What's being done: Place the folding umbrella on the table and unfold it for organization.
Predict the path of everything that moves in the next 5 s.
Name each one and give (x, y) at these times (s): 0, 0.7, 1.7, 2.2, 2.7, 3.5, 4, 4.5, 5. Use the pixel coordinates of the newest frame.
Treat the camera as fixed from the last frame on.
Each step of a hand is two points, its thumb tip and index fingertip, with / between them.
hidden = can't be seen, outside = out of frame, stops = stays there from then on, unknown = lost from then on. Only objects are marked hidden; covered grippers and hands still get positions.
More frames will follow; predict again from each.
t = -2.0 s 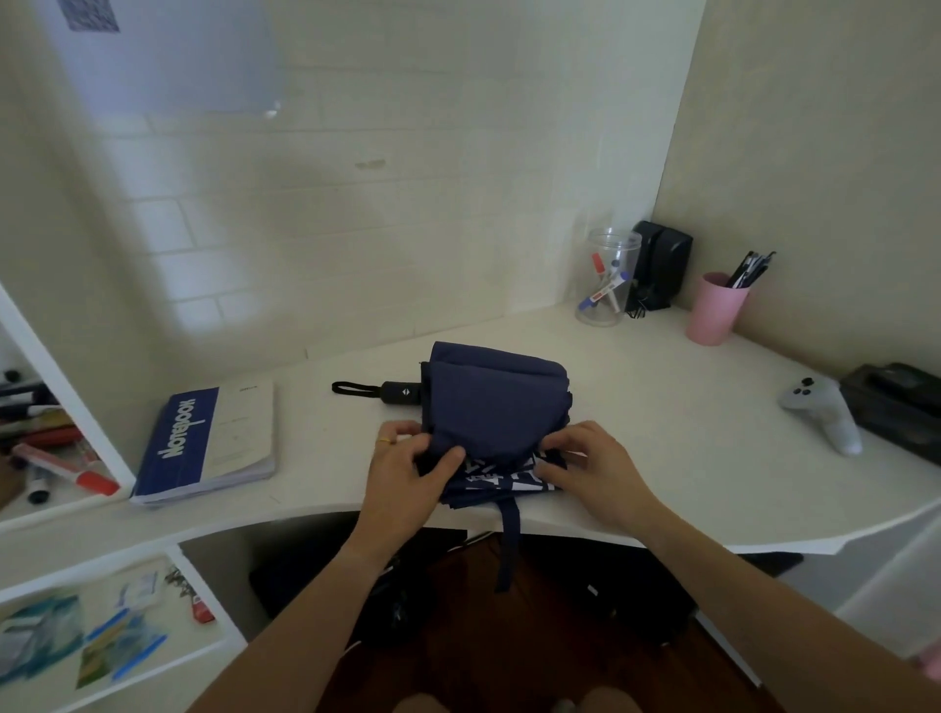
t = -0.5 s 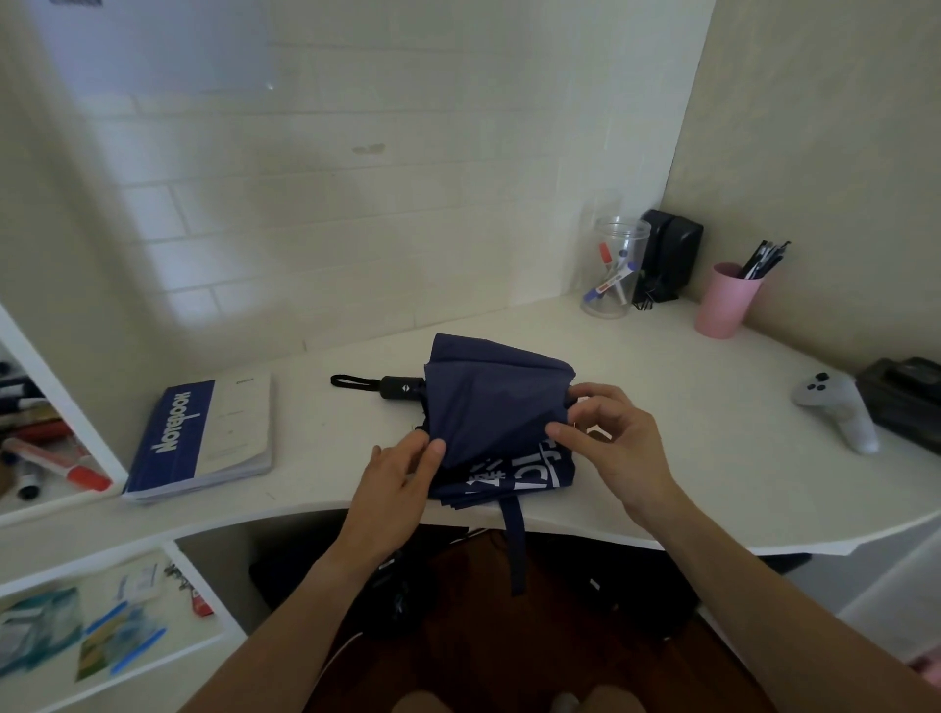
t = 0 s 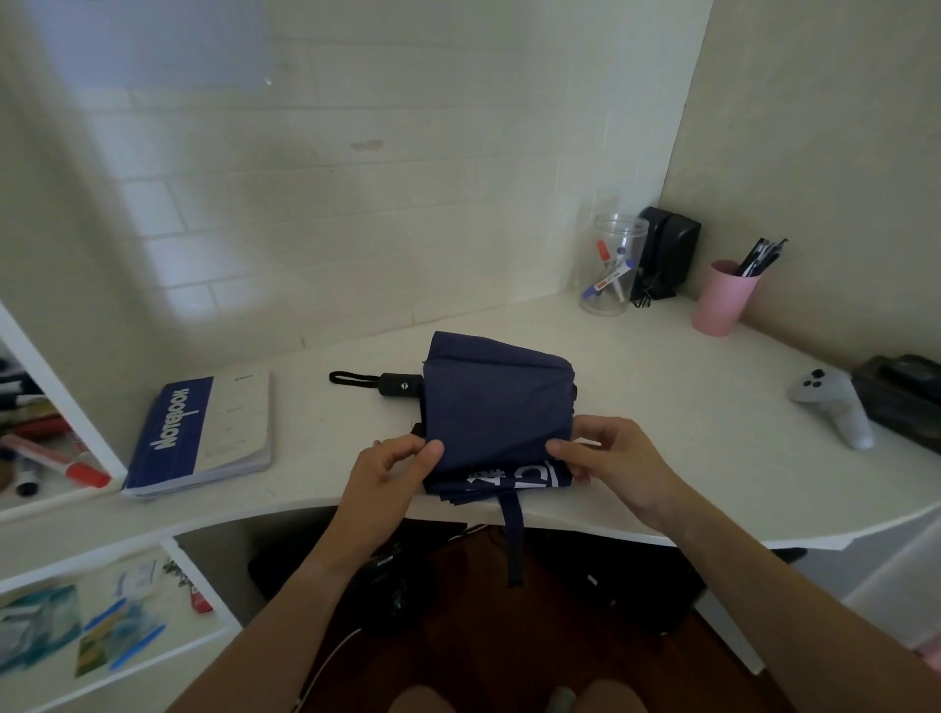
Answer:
left hand: (439, 437)/(447, 468) (458, 492)/(446, 511) (479, 487)/(492, 439) (476, 485)/(489, 438) (477, 484)/(490, 438) (482, 498)/(480, 439) (492, 500)/(483, 437) (445, 454)/(426, 451) (496, 478)/(510, 436)
right hand: (553, 444)/(545, 442) (549, 473)/(558, 397) (537, 337)/(553, 360) (554, 372)/(556, 366) (541, 451)/(541, 430) (568, 489)/(587, 465) (510, 482)/(509, 438) (530, 500)/(513, 494) (522, 447)/(505, 437)

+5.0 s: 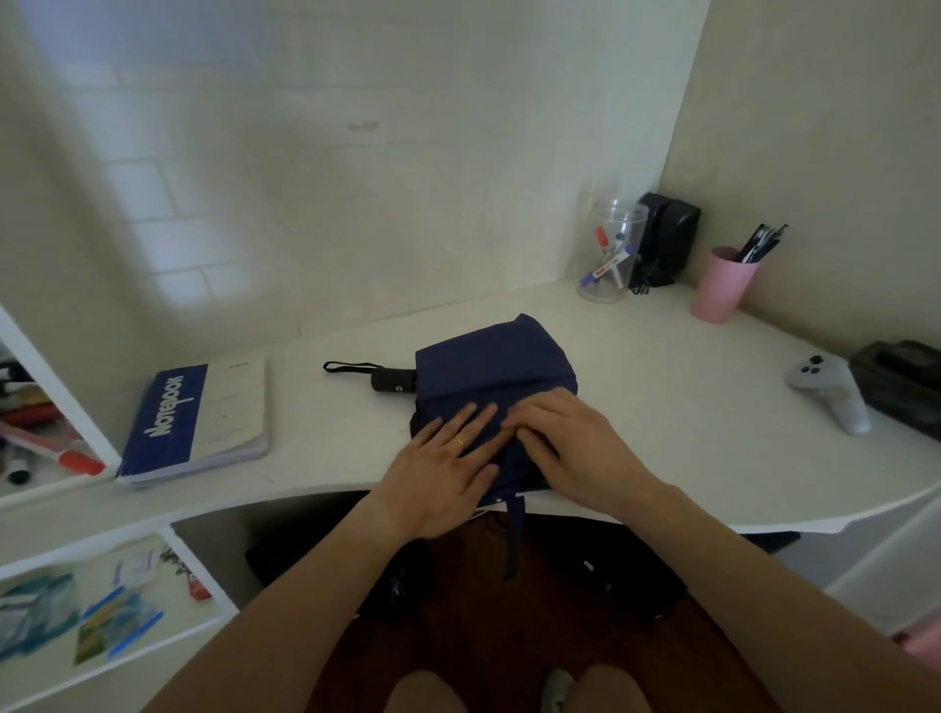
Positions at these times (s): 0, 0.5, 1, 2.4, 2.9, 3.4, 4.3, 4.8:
navy blue folding umbrella: (490, 400) (487, 401) (486, 417) stops
left hand: (496, 465)/(509, 423) (474, 478)/(482, 425) (472, 476)/(478, 425) (438, 388)/(428, 391) (451, 406)/(461, 422) (453, 418)/(453, 453) (459, 462)/(428, 472) (446, 443)/(423, 480)
right hand: (522, 433)/(505, 424) (537, 390)/(537, 382) (530, 385)/(537, 377) (545, 404)/(544, 416) (550, 400)/(552, 414) (539, 379)/(535, 390) (554, 364)/(536, 365) (537, 412)/(555, 390)

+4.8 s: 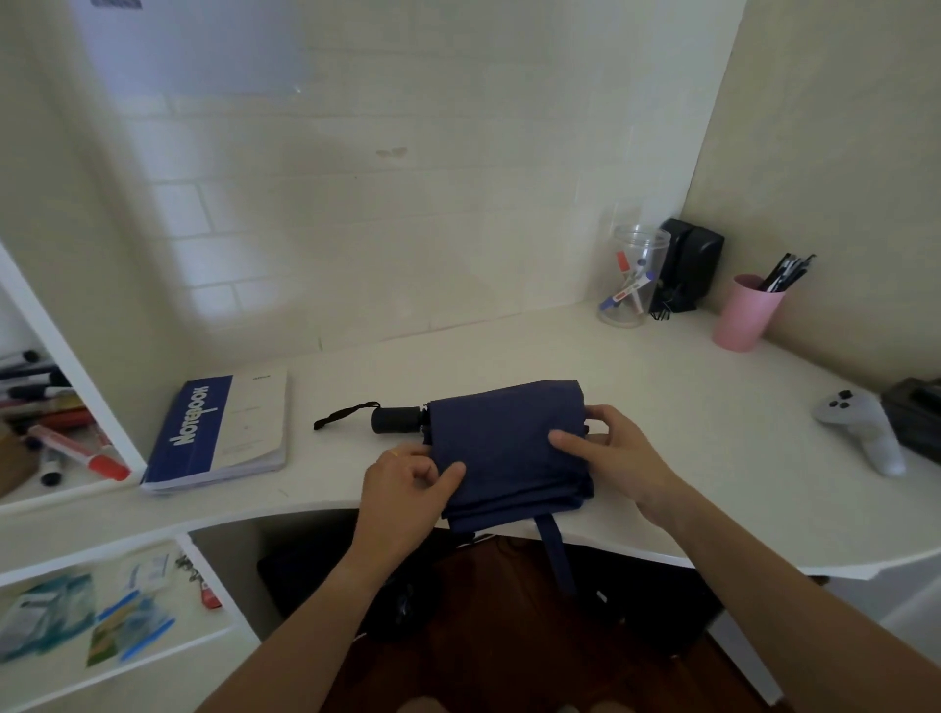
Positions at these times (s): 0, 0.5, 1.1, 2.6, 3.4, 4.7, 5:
left hand: (460, 464)/(435, 501) (465, 490)/(504, 446) (496, 487)/(493, 456) (486, 499)/(513, 465) (497, 475)/(505, 475) (505, 521)/(532, 474) (505, 520)/(532, 483)
right hand: (552, 437)/(571, 414) (545, 445)/(526, 398) (544, 494)/(531, 468) (527, 422)/(524, 379) (518, 430)/(506, 407) (530, 440)/(516, 405) (537, 442)/(517, 409)

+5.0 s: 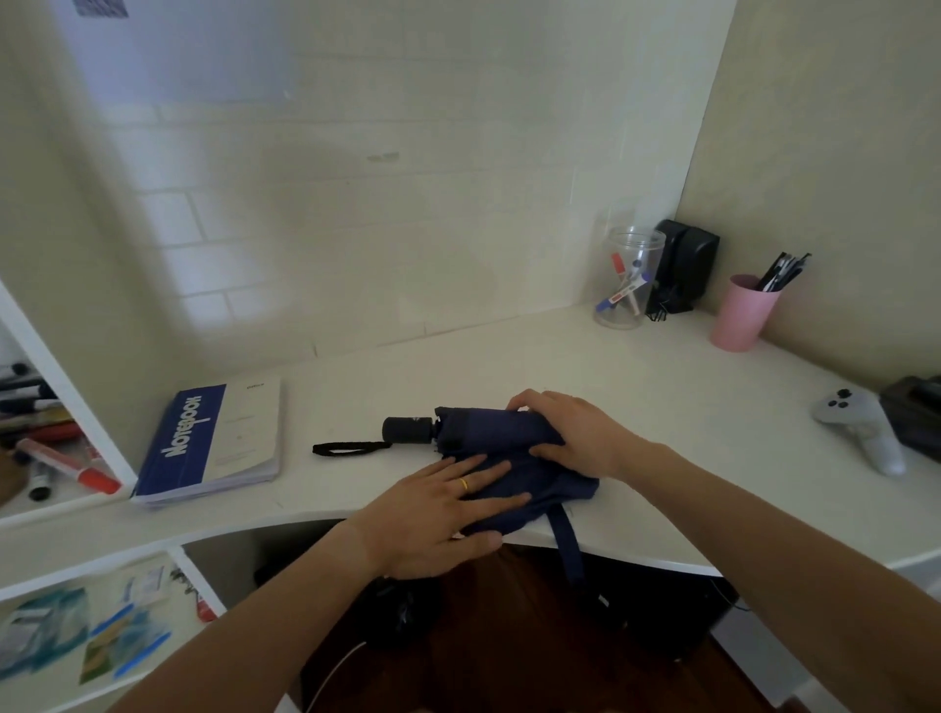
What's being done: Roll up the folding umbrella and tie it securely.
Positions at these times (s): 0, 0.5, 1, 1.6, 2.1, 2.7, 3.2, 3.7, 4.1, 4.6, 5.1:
navy blue folding umbrella: (506, 445) (515, 448) (520, 457) (536, 471) (537, 467) (554, 475) (553, 474) (551, 484) (548, 485) (555, 478) (543, 393)
left hand: (502, 528)/(529, 489) (482, 450)/(487, 416) (509, 457)/(506, 428) (540, 487)/(527, 449) (539, 479)/(534, 435) (551, 481)/(556, 431) (549, 487)/(554, 438) (546, 497)/(560, 456) (544, 505)/(563, 458) (543, 497)/(544, 454) (586, 363)/(570, 373)
right hand: (534, 448)/(514, 414) (546, 442)/(524, 411) (565, 463)/(543, 433) (582, 485)/(565, 451) (607, 590)/(590, 546) (573, 572)/(569, 544) (587, 559)/(583, 525) (598, 476)/(594, 472) (590, 479)/(580, 456) (615, 507)/(594, 469) (559, 470)/(602, 370)

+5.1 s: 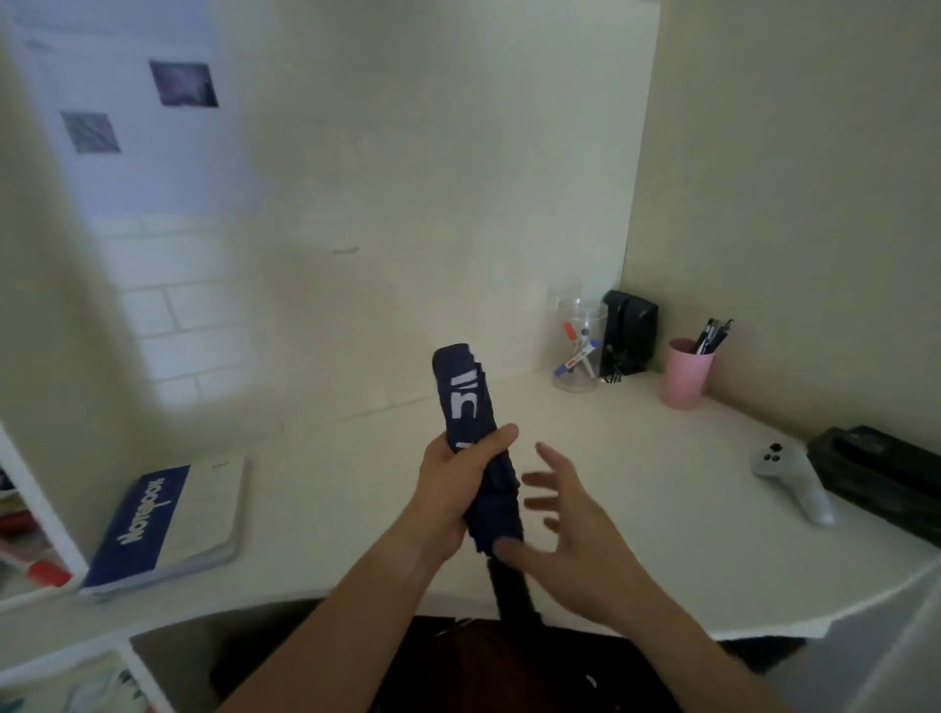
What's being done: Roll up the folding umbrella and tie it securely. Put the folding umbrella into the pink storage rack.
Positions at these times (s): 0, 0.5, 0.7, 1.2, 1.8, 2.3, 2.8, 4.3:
navy blue folding umbrella: (479, 463) (477, 423) (486, 428) (473, 474) (522, 541) outside outside outside
left hand: (516, 433)/(504, 443) (527, 380)/(507, 394) (494, 338)/(502, 356) (520, 418)/(503, 447) (609, 520)/(596, 527) (692, 683)/(665, 584) outside outside
right hand: (491, 538)/(531, 439) (477, 523)/(502, 501) (505, 500)/(521, 505) (512, 489)/(474, 559) (598, 691)/(622, 549) outside outside outside

